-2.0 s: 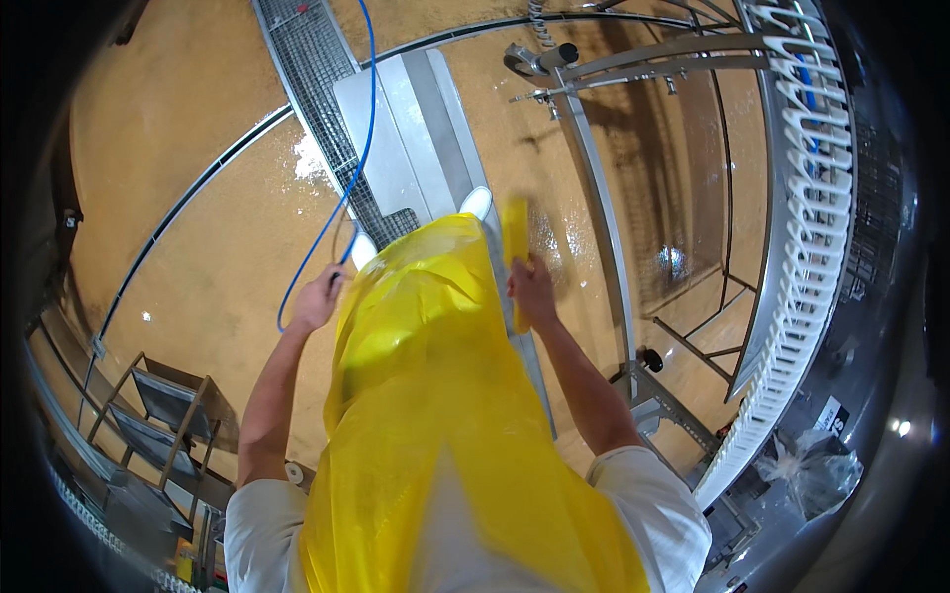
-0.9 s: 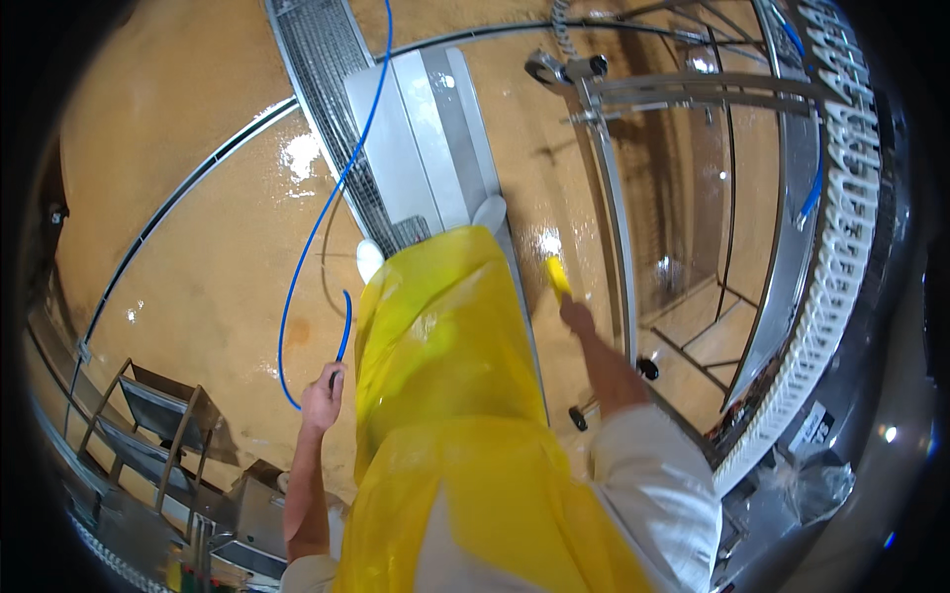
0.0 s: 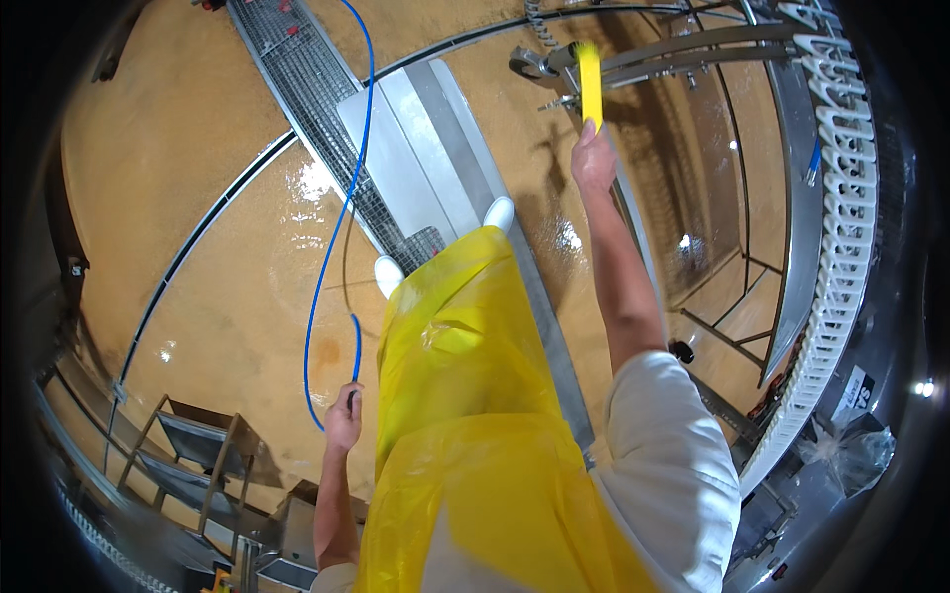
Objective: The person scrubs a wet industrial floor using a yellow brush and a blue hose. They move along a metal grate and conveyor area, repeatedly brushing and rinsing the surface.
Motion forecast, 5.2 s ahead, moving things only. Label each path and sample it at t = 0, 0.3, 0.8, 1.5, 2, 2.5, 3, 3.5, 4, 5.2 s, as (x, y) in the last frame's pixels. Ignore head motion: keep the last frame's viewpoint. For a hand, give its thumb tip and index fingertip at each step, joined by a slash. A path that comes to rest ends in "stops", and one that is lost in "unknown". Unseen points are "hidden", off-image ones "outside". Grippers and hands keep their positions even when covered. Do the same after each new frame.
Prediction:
yellow scrub brush: (591, 92) (582, 233) (495, 169) (499, 136) (462, 170) (549, 111) (516, 114) (564, 166) (538, 120) (666, 90)
blue hose with nozzle: (330, 249) (328, 246) (329, 234) (346, 223) (341, 219) (364, 185) (363, 190) (362, 193) (371, 193) (378, 167)
left hand: (357, 395)/(358, 390) (351, 389)/(352, 384) (337, 395)/(337, 389) (342, 398)/(343, 390) (340, 394)/(338, 384) (345, 388)/(343, 380) (330, 395)/(328, 387) (335, 395)/(332, 387) (335, 385)/(335, 377) (328, 328)/(328, 323)
right hand: (589, 125)/(592, 142) (566, 247)/(561, 253) (488, 183)/(472, 194) (464, 164)/(450, 179) (480, 176)/(456, 192) (536, 118)/(512, 123) (513, 142)/(495, 154) (564, 180)/(549, 186) (521, 142)/(506, 151) (635, 128)/(632, 136)

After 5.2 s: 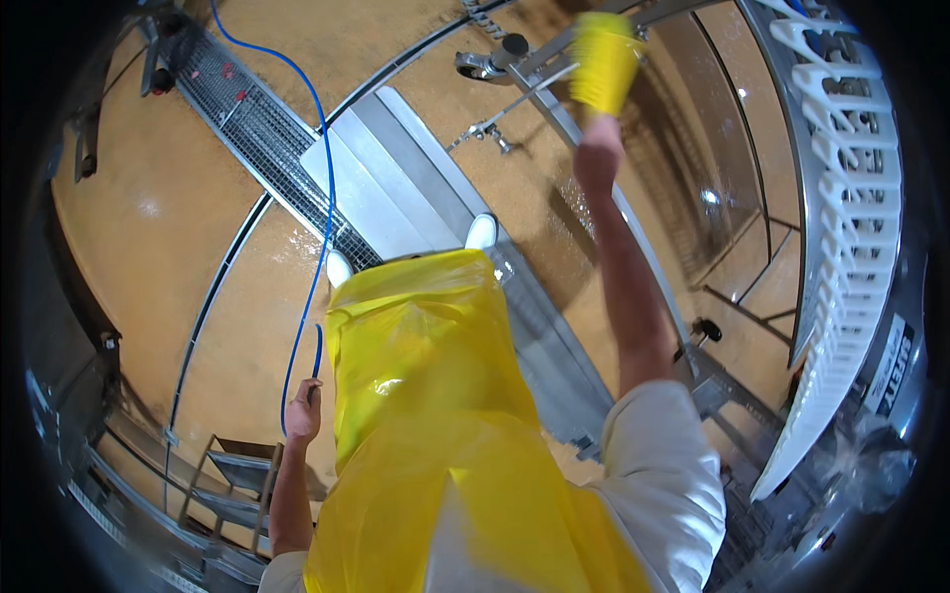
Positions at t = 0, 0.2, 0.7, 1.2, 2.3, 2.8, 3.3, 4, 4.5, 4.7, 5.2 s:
yellow scrub brush: (603, 77) (528, 115) (550, 98) (555, 101) (657, 16) (642, 2) outside (422, 128) (629, 76) (590, 36) (624, 14)
blue hose with nozzle: (327, 237) (316, 233) (304, 216) (309, 212) (289, 217) (291, 222) (285, 230) (294, 186) (293, 182) (289, 149) (296, 90)
left hand: (314, 392)/(314, 387) (289, 395)/(289, 390) (304, 379)/(305, 373) (296, 363)/(299, 358) (309, 329)/(314, 324) (311, 331)/(313, 325) (293, 335)/(297, 331) (286, 307)/(290, 299) (270, 320)/(273, 316) (240, 323)/(243, 320) (214, 286)/(219, 280)
right hand: (572, 134)/(574, 143) (546, 134)/(545, 139) (539, 142)/(545, 152) (582, 91)/(589, 83) (677, 15)/(699, 13) (665, 5)/(685, 3) (656, 4)/(688, 6) (443, 125)/(470, 132) (645, 88)/(669, 113) (606, 71)/(593, 103) (606, 34)/(571, 36)

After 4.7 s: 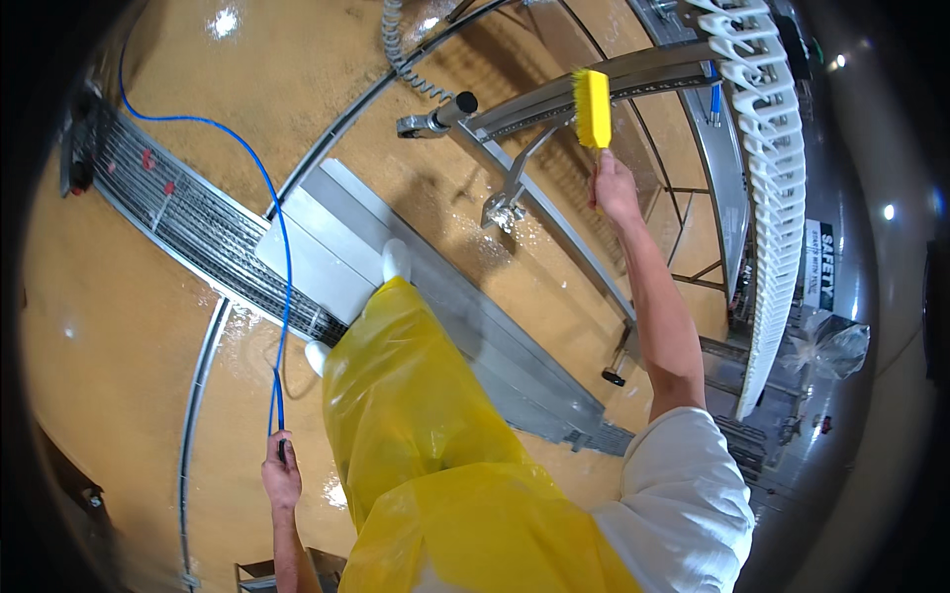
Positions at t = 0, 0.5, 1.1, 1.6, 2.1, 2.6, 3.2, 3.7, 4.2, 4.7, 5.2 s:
yellow scrub brush: (595, 116) (616, 92) (644, 85) (552, 102) (527, 130) (473, 141) (475, 145) (458, 122) (476, 124) (463, 122) (458, 112)
blue hose with nozzle: (285, 237) (290, 168) (281, 130) (274, 128) (278, 134) (272, 133) (281, 137) (268, 141) (276, 144) (278, 189) (276, 225)
left hand: (287, 442)/(288, 438) (258, 413)/(260, 405) (232, 388)/(234, 380) (235, 364)/(235, 359) (240, 358)/(238, 358) (237, 360)/(236, 359) (223, 348)/(224, 345) (221, 363)/(221, 358) (230, 370)/(231, 363) (244, 298)/(247, 294) (285, 312)/(285, 305)
right hand: (611, 147)/(599, 171) (602, 111)/(574, 112) (615, 90)/(579, 86) (535, 109)/(507, 101) (501, 146)/(486, 154) (477, 163)/(481, 176) (468, 162)/(451, 176) (446, 152)/(445, 162) (458, 148)/(456, 162) (459, 147)/(472, 152) (451, 135)/(468, 140)

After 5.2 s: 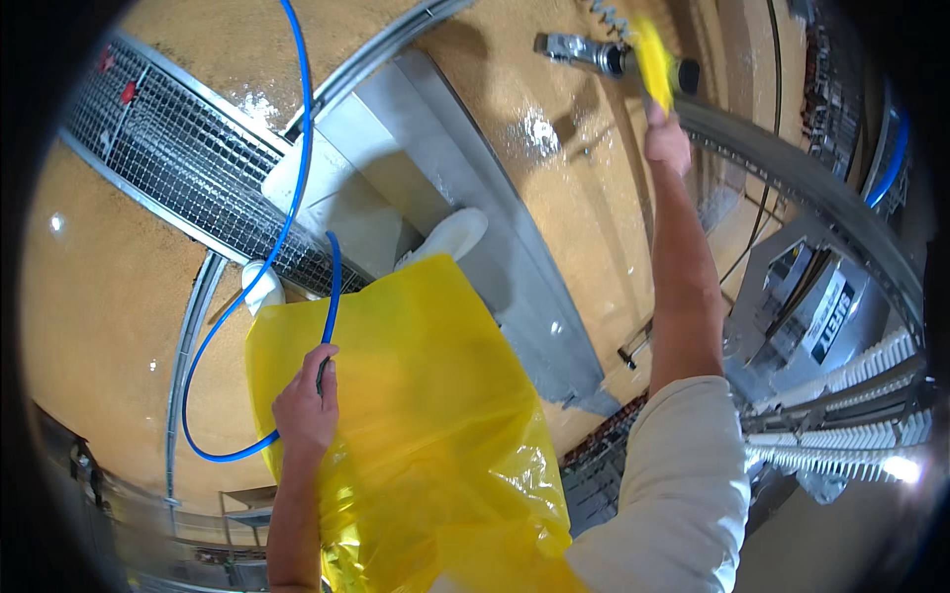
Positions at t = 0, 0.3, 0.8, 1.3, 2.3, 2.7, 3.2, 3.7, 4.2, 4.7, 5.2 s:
yellow scrub brush: (655, 71) (640, 88) (645, 86) (280, 334) (611, 566) (496, 496) (721, 358) (839, 279) (834, 223) (812, 215) (867, 178)
blue hose with nozzle: (301, 185) (301, 186) (284, 162) (277, 130) (246, 310) (214, 442) (247, 333) (318, 285) (282, 264) (276, 304) (281, 245)
left hand: (326, 367)/(325, 352) (296, 347)/(294, 330) (217, 389)/(215, 376) (321, 374)/(322, 378) outside (524, 557)/(516, 516) (395, 463)/(408, 437) (395, 453)/(402, 411) (411, 462)/(423, 422) (443, 482)/(461, 440) (257, 441)/(254, 406)
right hand: (634, 101)/(646, 113) (655, 111)/(661, 126) (625, 111)/(636, 127) (343, 390)/(345, 365) (757, 417)/(753, 407) (561, 558)/(516, 483) (714, 428)/(708, 401) (837, 289)/(832, 286) (838, 277)/(825, 287) (832, 247)/(833, 253) (864, 247)/(851, 254)

